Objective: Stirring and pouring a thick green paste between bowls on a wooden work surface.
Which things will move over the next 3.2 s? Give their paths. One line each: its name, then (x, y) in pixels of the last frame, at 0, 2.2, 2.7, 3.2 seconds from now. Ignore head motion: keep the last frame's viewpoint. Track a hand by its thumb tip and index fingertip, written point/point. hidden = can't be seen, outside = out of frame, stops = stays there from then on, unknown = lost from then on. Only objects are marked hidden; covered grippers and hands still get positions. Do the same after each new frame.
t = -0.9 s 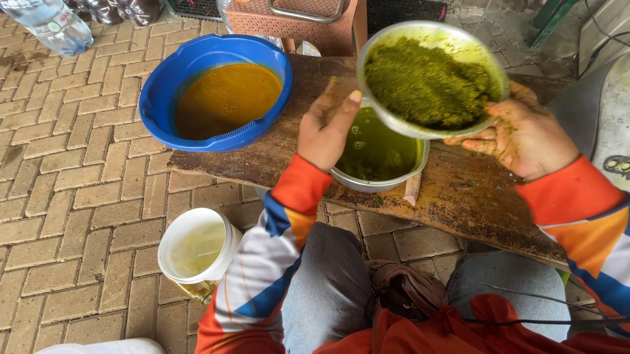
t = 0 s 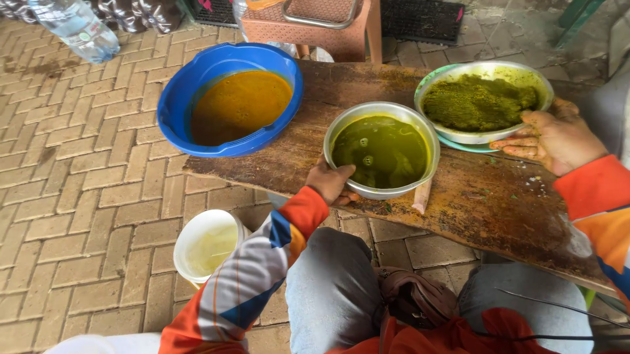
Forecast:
deep metal mixing bowl: (381, 149) (205, 61) (166, 70) (175, 70)
left hand: (353, 165)/(340, 158) (173, 94)/(186, 91) (144, 90)/(152, 89) (154, 89)/(162, 92)

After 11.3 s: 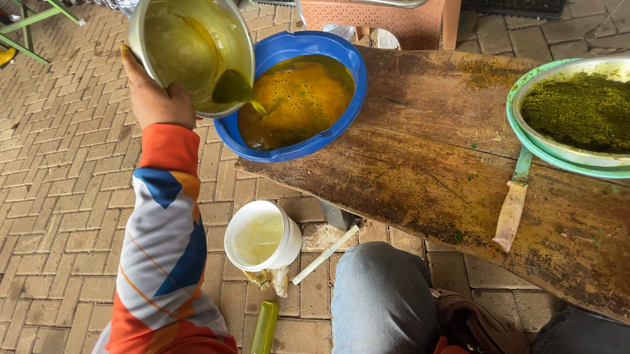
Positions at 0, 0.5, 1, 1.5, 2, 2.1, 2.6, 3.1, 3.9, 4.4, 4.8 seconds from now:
metal strainer bowl of green paste: (583, 111) (583, 111) (583, 111) (622, 117) (612, 114) (617, 112) outside (466, 138) (450, 144) (454, 142) (466, 142)
deep metal mixing bowl: (192, 53) (193, 52) (191, 43) (442, 130) (439, 165) (436, 167) (447, 164) (424, 202) stops
orange plastic spoon: hidden hidden outside outside outside outside outside outside (620, 133) outside (626, 100)
left hand: (169, 88)/(117, 47) (171, 89)/(122, 44) (172, 83)/(158, 70) (369, 174)/(370, 146) (389, 188)/(387, 165) (392, 186)/(386, 162) (394, 173)/(384, 146) (372, 167)/(372, 142) (387, 177)/(367, 139) (390, 187)/(366, 137) (423, 184)/(365, 135)

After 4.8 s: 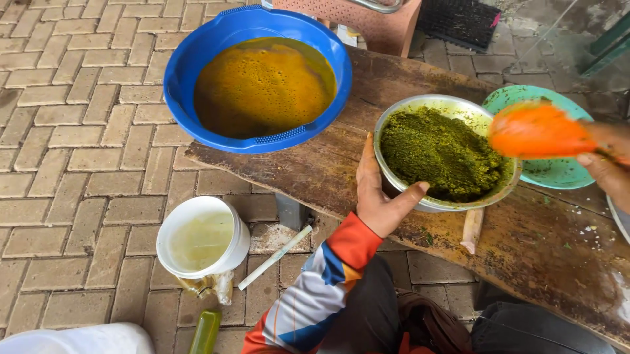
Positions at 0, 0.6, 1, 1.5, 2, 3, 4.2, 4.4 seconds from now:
metal strainer bowl of green paste: (447, 152) (435, 156) (439, 153) (439, 155) (437, 154) (446, 156) stops
deep metal mixing bowl: (418, 204) (411, 208) (400, 199) (399, 195) (399, 196) (406, 197) (400, 198) (400, 195)
orange plastic spoon: (543, 133) (463, 169) (509, 113) (433, 111) (442, 149) (483, 128) (468, 154) (455, 125)
left hand: (421, 187)/(368, 135) (404, 188)/(371, 132) (420, 193)/(366, 135) (423, 195)/(370, 133) (429, 197)/(363, 136) (437, 210)/(373, 147) (431, 212)/(372, 157) (430, 210)/(372, 155)
right hand: (580, 155)/(575, 137) (514, 185)/(482, 162) (550, 129)/(531, 107) (468, 120)/(446, 99) (507, 170)/(471, 145) (536, 150)/(515, 113) (494, 157)/(497, 161) (475, 124)/(491, 134)

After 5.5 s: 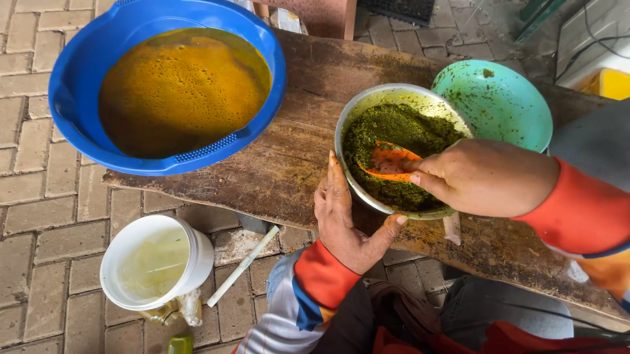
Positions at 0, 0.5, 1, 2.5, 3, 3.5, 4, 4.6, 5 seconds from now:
metal strainer bowl of green paste: (405, 150) (405, 149) (416, 156) (412, 158) (406, 150) (394, 138) (393, 139) (400, 142) (409, 153)
orange plastic spoon: (394, 163) (393, 161) (440, 132) (418, 127) (426, 177) (416, 172) (412, 171) (413, 170) (423, 162)
right hand: (413, 185)/(416, 183) (413, 179)/(416, 179) (476, 153)/(466, 138) (440, 143)/(458, 149) (450, 200)/(456, 200) (438, 187)/(467, 195) (433, 184)/(462, 193) (434, 188)/(462, 197) (457, 187)/(442, 170)

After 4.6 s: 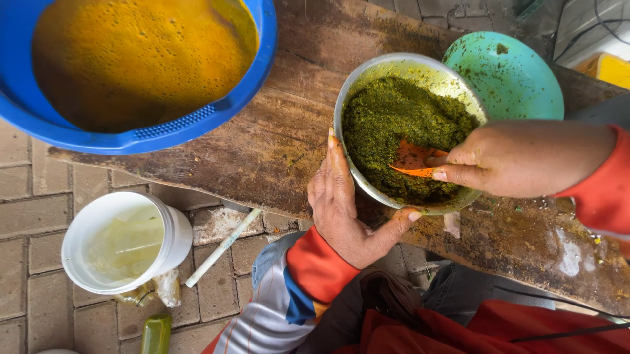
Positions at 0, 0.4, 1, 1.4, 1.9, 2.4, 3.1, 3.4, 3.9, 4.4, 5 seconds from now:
metal strainer bowl of green paste: (411, 133) (423, 148) (401, 132) (412, 138) (423, 148) (428, 149) (426, 150) (432, 154) (433, 153) (429, 152) (425, 155)
deep metal mixing bowl: (372, 199) (376, 210) (366, 195) (372, 201) (375, 205) (378, 209) (380, 213) (381, 216) (382, 211) (379, 210) (376, 214)
orange plastic spoon: (418, 160) (432, 154) (386, 154) (390, 154) (443, 125) (407, 87) (397, 154) (429, 154) (480, 120) (485, 126) (468, 130)
left hand: (412, 215)/(332, 146) (415, 224)/(331, 155) (406, 212)/(327, 140) (410, 217)/(330, 148) (415, 222)/(332, 153) (417, 223)/(332, 151) (418, 224)/(337, 153) (420, 228)/(342, 152) stops
right hand: (440, 182)/(468, 192) (468, 184)/(452, 164) (404, 175)/(403, 177) (403, 178)/(402, 176) (481, 165)/(463, 106) (458, 93)/(440, 62) (470, 153)/(416, 138) (495, 161)/(466, 138) (524, 141)/(526, 99) (533, 144)/(519, 101) (528, 149)/(516, 115)

